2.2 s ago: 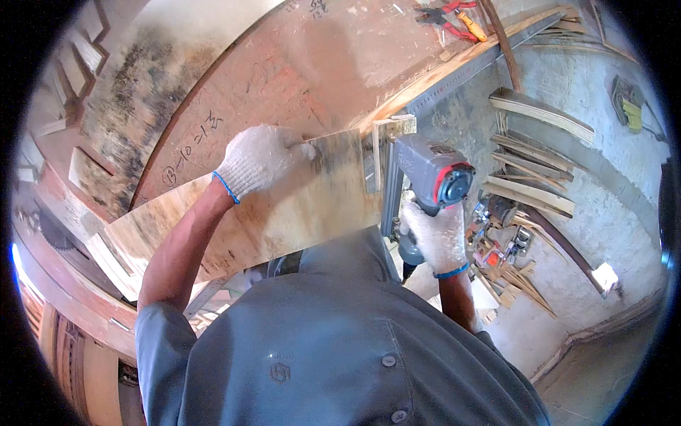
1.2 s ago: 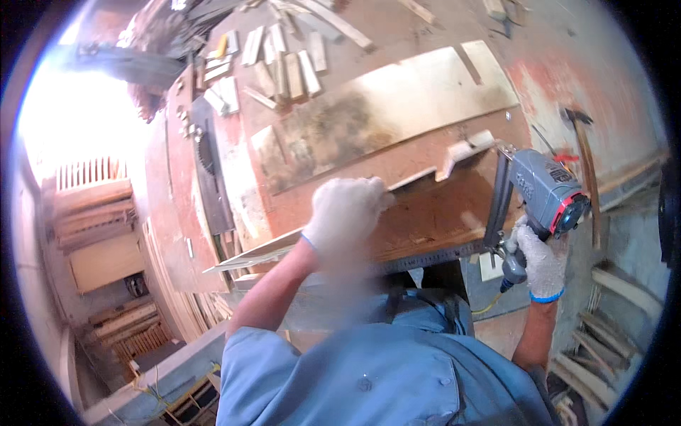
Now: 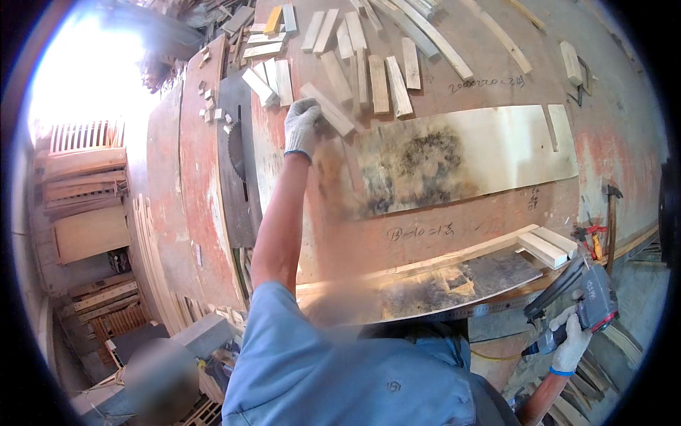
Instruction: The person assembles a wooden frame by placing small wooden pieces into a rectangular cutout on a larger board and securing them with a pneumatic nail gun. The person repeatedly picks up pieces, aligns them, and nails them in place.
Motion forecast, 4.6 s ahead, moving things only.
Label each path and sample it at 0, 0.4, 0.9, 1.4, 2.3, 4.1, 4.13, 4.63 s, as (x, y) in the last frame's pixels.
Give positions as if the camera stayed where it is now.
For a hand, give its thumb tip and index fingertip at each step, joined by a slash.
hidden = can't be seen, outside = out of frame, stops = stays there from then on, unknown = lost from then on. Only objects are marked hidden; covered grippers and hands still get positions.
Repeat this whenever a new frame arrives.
gray and red pneumatic nail gun: (592, 295) (591, 294) (587, 288) (564, 269) (548, 267) (544, 266) (545, 266) (557, 255)
stained plywood panel with slots: (431, 290) (431, 290) (431, 290) (431, 290) (431, 290) (440, 261) (439, 261) (438, 249)
short wooden block: (328, 109) (331, 118) (483, 206) (525, 252) (540, 253) (539, 252) (538, 251) (534, 243)
left hand: (316, 109)/(316, 102) (319, 117)/(302, 96) (469, 209)/(474, 182) (510, 259)/(509, 229) (525, 252)/(523, 231) (519, 258)/(525, 232) (517, 256)/(524, 230) (513, 238)/(520, 216)
right hand: (573, 314)/(573, 305) (572, 312)/(569, 306) (561, 306)/(562, 299) (541, 299)/(545, 284) (520, 307)/(525, 289) (512, 306)/(522, 291) (512, 306)/(522, 291) (524, 299)/(536, 283)

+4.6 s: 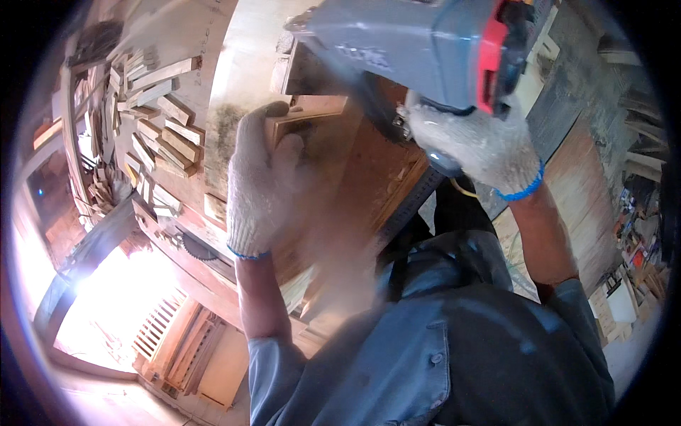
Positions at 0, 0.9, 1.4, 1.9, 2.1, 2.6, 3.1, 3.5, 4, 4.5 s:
gray and red pneumatic nail gun: (420, 48) (497, 240) (470, 215) (472, 212) (498, 220) (530, 212) (496, 203) (497, 199) (532, 184) (526, 184)
stained plywood panel with slots: (314, 186) (354, 214) (352, 213) (355, 211) (358, 212) (377, 220) (382, 222) (377, 219) (385, 220) (396, 217)
left hand: (288, 138)/(277, 109) (368, 140)/(384, 128) (372, 133)/(387, 121) (374, 131)/(378, 134) (376, 129)/(377, 139) (431, 139)/(424, 139) (435, 138)/(422, 141) (391, 163)/(377, 153) (362, 184)/(361, 183) (379, 176)/(377, 175)
right hand: (442, 146)/(433, 111) (475, 285)/(485, 263) (455, 254)/(461, 238) (462, 252)/(467, 239) (478, 258)/(485, 246) (517, 258)/(530, 219) (491, 240)/(494, 213) (495, 233)/(497, 210) (528, 231)/(529, 197) (525, 231)/(524, 197)

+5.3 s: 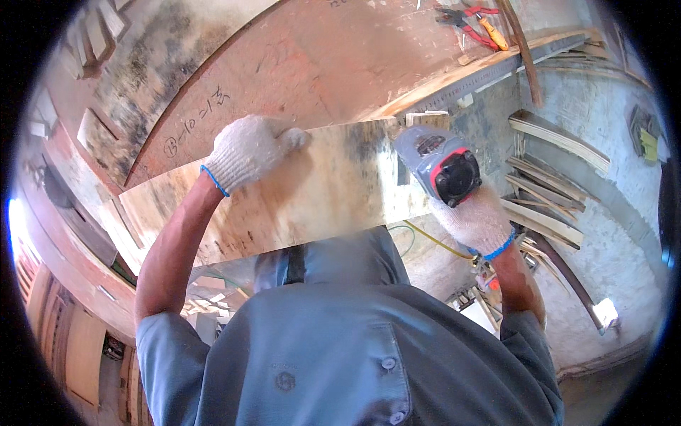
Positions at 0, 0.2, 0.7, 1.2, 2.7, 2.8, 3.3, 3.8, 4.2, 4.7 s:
gray and red pneumatic nail gun: (436, 165) (437, 149) (481, 142) (484, 102) (507, 91) (509, 89) (490, 75) (499, 83) (501, 89) (501, 76)
stained plywood panel with slots: (282, 195) (281, 190) (221, 141) (255, 128) (255, 161) (255, 161) (255, 161) (266, 160) (273, 170) (268, 161)
short wooden block: hidden hidden hidden (354, 28) (373, 45) (373, 45) (373, 45) (386, 50) (397, 56) (394, 45)
long wooden strip: hidden hidden hidden hidden (195, 25) (203, 11) (237, 67) (288, 109) (311, 104) (307, 94)
left hand: (300, 137)/(291, 140) (297, 135)/(285, 136) (183, 93)/(177, 103) (256, 159)/(240, 153) (157, 101)/(144, 88) (181, 63)/(166, 44) (203, 134)/(210, 101) (243, 172)/(238, 137) (270, 168)/(261, 131) (272, 164)/(256, 138)
right hand: (431, 203)/(434, 186) (437, 195)/(442, 177) (467, 175)/(466, 164) (469, 137)/(469, 124) (474, 128)/(473, 116) (475, 125)/(475, 114) (462, 115)/(463, 108) (468, 113)/(465, 115) (464, 117)/(462, 113) (462, 104)/(458, 106)

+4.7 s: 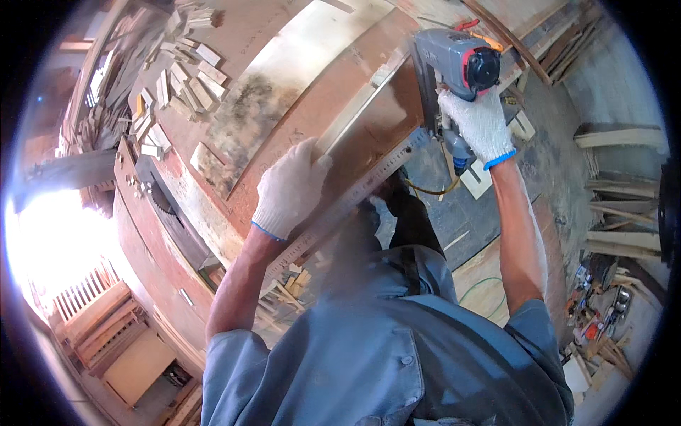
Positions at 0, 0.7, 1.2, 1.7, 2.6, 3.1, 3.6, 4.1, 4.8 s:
gray and red pneumatic nail gun: (458, 62) (458, 41) (456, 42) (443, 34) (321, 182) (302, 209) (302, 200) (301, 185) (281, 186)
stained plywood panel with slots: (325, 165) (292, 205) (313, 166) (307, 156) (357, 269) (369, 275) (373, 289) (379, 283) (360, 270)
short wooden block: (381, 75) (377, 70) (373, 66) (359, 57) hidden hidden hidden hidden hidden
long wooden strip: (344, 120) (248, 235) (315, 119) (313, 104) hidden hidden hidden hidden hidden
left hand: (323, 161)/(315, 149) (323, 147)/(313, 149) (323, 149)/(309, 152) (308, 144)/(293, 148) (320, 270)/(333, 274) (327, 262)/(343, 262) (359, 326)/(361, 311) (372, 333)/(367, 317) (351, 321)/(354, 307)
right hand: (438, 94)/(444, 100) (451, 74)/(456, 86) (444, 78)/(446, 82) (433, 70)/(431, 67) (350, 206)/(341, 189) (331, 222)/(326, 211) (329, 211)/(324, 204) (329, 195)/(325, 187) (312, 199)/(308, 190)

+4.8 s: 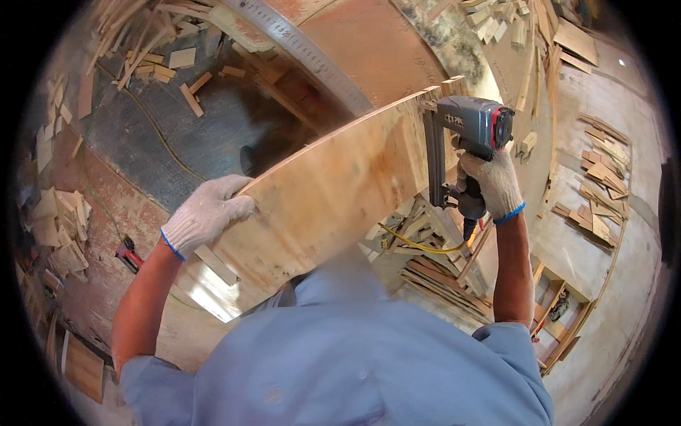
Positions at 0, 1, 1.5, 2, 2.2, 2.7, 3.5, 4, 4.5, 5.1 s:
gray and red pneumatic nail gun: (472, 125) (453, 132) (484, 145) (457, 134) (460, 139) (437, 150) (414, 158) (467, 201) (484, 231) (454, 236)
stained plywood panel with slots: (330, 192) (342, 186) (373, 168) (373, 170) (368, 170) (375, 172) (377, 170) (395, 164) (452, 175) (469, 156)
left hand: (248, 208)/(251, 195) (286, 176)/(282, 172) (348, 143)/(337, 142) (367, 137)/(349, 140) (350, 142)/(329, 140) (350, 143)/(323, 151) (348, 146)/(325, 152) (361, 166)/(345, 162) (443, 165)/(428, 161) (444, 86)/(432, 76)
right hand: (462, 157)/(457, 146) (444, 161)/(442, 160) (471, 177)/(466, 166) (448, 162)/(447, 158) (448, 170)/(444, 163) (429, 186)/(426, 171) (406, 194)/(404, 177) (448, 224)/(450, 215) (469, 243)/(467, 241) (442, 245)/(442, 243)

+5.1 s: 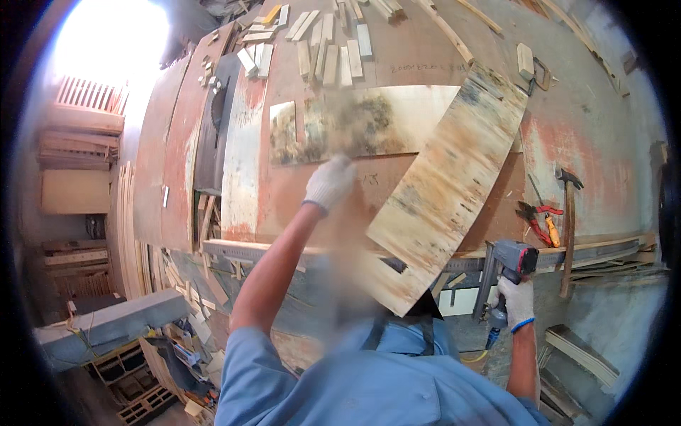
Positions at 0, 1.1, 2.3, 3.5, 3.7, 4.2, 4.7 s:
gray and red pneumatic nail gun: (512, 260) (522, 276) (519, 266) (437, 317) stops
stained plywood panel with slots: (447, 181) (447, 181) (447, 181) (447, 181) (428, 216) stops
short wooden slat: (331, 65) (329, 56) (340, 155) (378, 251) (383, 256) (383, 256) (379, 252)
left hand: (356, 171)/(350, 168) (334, 79)/(323, 78) (314, 176)/(314, 158) (364, 206)/(373, 210) (377, 209)/(386, 215) (376, 205)/(391, 216) (377, 211)/(393, 218)
right hand: (500, 281)/(501, 277) (505, 289)/(508, 282) (504, 279)/(504, 280) (424, 336)/(417, 330) stops

